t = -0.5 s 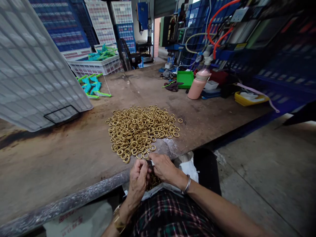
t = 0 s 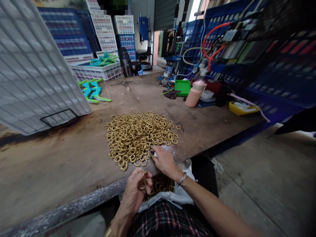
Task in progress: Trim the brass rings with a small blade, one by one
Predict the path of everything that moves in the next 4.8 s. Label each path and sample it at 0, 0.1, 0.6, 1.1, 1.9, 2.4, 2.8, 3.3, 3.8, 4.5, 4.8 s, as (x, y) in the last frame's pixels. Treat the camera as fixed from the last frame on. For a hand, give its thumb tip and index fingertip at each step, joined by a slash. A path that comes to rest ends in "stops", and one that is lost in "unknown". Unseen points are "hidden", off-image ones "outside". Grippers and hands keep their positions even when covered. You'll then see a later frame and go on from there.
small trimming blade: (154, 153) (153, 153) (158, 150) (154, 158) (153, 165) (149, 168) (155, 153) (153, 151) (152, 160) (153, 163) (148, 168)
brass ring: hidden hidden (152, 152) (146, 164) (145, 165) (145, 168) (149, 173) (139, 181) hidden hidden hidden
left hand: (145, 170)/(146, 173) (144, 170)/(144, 169) (145, 165)/(145, 161) (146, 166)/(149, 168) (144, 166)/(145, 172) (145, 166)/(145, 173) (148, 173)/(150, 181) (141, 168)/(141, 168) (142, 163)/(143, 166) (144, 166)/(145, 171) (145, 167)/(144, 173)
right hand: (154, 155)/(153, 151) (154, 155)/(152, 151) (154, 155)/(153, 154) (147, 162)/(149, 164) (150, 166)/(148, 167) (152, 170)/(148, 167) (156, 156)/(154, 155) (155, 154)/(152, 151) (146, 159)/(147, 162) (149, 163)/(147, 166) (153, 171)/(146, 169)

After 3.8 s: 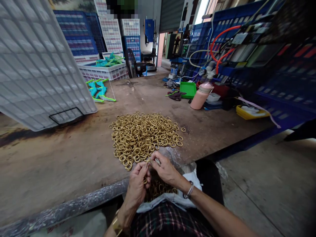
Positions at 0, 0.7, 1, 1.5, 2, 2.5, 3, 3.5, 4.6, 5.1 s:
small trimming blade: (157, 161) (157, 165) (153, 170) (161, 154) (152, 167) (151, 170) (158, 152) (159, 146) (154, 156) (155, 155)
brass ring: (149, 163) (150, 166) (149, 168) (150, 168) (146, 167) (147, 167) (152, 175) (142, 182) hidden hidden
left hand: (148, 164)/(148, 167) (149, 167)/(150, 172) (150, 168)/(149, 174) (150, 170)/(150, 176) (147, 167)/(148, 174) (149, 168)/(147, 175) (150, 174)/(151, 182) (145, 171)/(146, 175) unknown
right hand: (152, 160)/(152, 163) (154, 165)/(151, 167) (157, 173)/(151, 170) (162, 157)/(160, 154) (155, 167)/(151, 166) (155, 171)/(150, 168) (162, 155)/(158, 153) (161, 147)/(161, 145) (147, 153)/(148, 158) unknown

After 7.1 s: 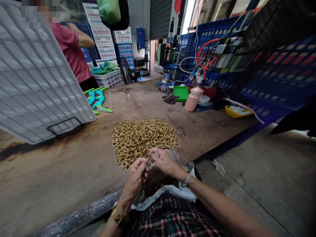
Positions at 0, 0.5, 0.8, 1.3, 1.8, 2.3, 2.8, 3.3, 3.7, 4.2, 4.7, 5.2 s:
small trimming blade: (157, 154) (150, 162) (150, 163) (154, 148) (154, 146) (151, 157) (153, 155) (153, 154) (154, 155) (150, 160) (159, 150) (160, 150)
brass ring: (149, 160) (147, 162) (147, 163) (138, 172) (140, 167) hidden hidden hidden hidden hidden hidden hidden
brass ring: hidden hidden hidden hidden hidden (147, 157) (147, 160) (147, 159) (147, 158) (147, 161) (137, 170) (140, 168)
left hand: (146, 160)/(147, 165) (145, 160)/(146, 166) (147, 161)/(147, 167) (139, 160)/(140, 165) (141, 161)/(140, 162) (146, 158)/(148, 160) (147, 159)/(149, 163) (146, 160)/(147, 164) (145, 160)/(145, 164) (146, 161)/(146, 167) (138, 158)/(139, 162) (140, 160)/(140, 161)
right hand: (151, 154)/(149, 158) (154, 164)/(150, 164) (153, 163)/(149, 163) (153, 148)/(154, 148) (154, 146)/(153, 147) (151, 157)/(148, 156) (147, 156)/(148, 160) (147, 153)/(149, 160) (149, 155)/(148, 159) (153, 161)/(149, 161) (158, 151)/(158, 149) (160, 152)/(159, 150)

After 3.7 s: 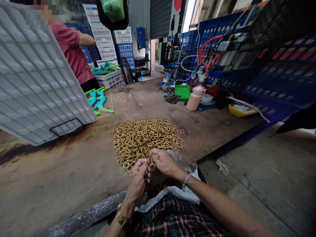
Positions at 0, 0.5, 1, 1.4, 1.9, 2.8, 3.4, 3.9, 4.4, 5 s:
small trimming blade: (157, 156) (152, 162) (161, 151) (162, 150) (162, 149) (157, 153) (157, 150) (158, 152) (153, 159) (157, 151)
brass ring: (150, 159) (149, 163) (140, 171) (142, 170) hidden hidden hidden hidden hidden hidden
brass ring: hidden hidden hidden hidden (156, 152) (149, 154) (150, 155) (150, 155) (150, 159) (147, 155)
left hand: (147, 161)/(148, 165) (148, 162)/(149, 169) (140, 159)/(141, 163) (142, 161)/(143, 163) (151, 160)/(151, 154) (148, 156)/(150, 158) (151, 156)/(152, 160) (148, 155)/(148, 160) (148, 158)/(148, 164) (147, 157)/(147, 162)
right hand: (152, 156)/(151, 160) (156, 162)/(152, 162) (161, 152)/(160, 150) (162, 153)/(162, 151) (158, 153)/(159, 154) (151, 152)/(150, 154) (151, 151)/(152, 155) (153, 151)/(152, 156) (155, 160)/(151, 159) (149, 152)/(151, 160)

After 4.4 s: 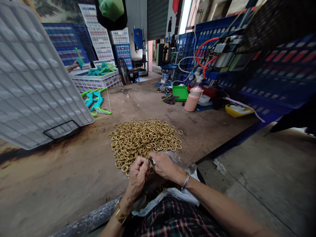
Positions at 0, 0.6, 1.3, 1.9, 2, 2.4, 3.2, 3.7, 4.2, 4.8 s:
small trimming blade: (152, 161) (156, 153) (153, 155) (154, 153) (154, 153) (152, 155) (149, 160) (148, 162) stops
brass ring: (149, 162) (146, 158) (146, 158) (144, 159) (145, 160) (144, 161) (145, 162) (145, 163) (145, 164) (140, 166)
left hand: (147, 160)/(147, 167) (146, 160)/(146, 165) (143, 160)/(142, 164) (143, 160)/(144, 165) (144, 160)/(144, 165) (144, 161)/(145, 164) (142, 159)/(143, 163) (143, 161)/(143, 165) (142, 163)/(142, 168) (138, 166)/(137, 170)
right hand: (154, 162)/(150, 161) (148, 155)/(151, 163) (147, 157)/(147, 160) (146, 156)/(148, 160) (146, 155)/(148, 160) (146, 157)/(147, 161) (152, 162)/(147, 161) stops

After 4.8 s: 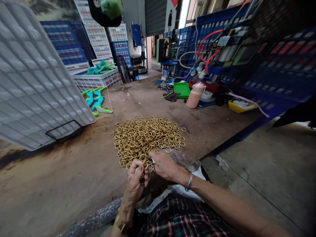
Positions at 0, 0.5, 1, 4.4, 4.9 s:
brass ring: (146, 165) (147, 166) (152, 175) hidden hidden
left hand: (144, 165)/(142, 168) (144, 166)/(144, 169) (148, 178)/(148, 180) unknown
right hand: (157, 162)/(151, 160) (154, 165)/(150, 163) (164, 164)/(159, 163) unknown

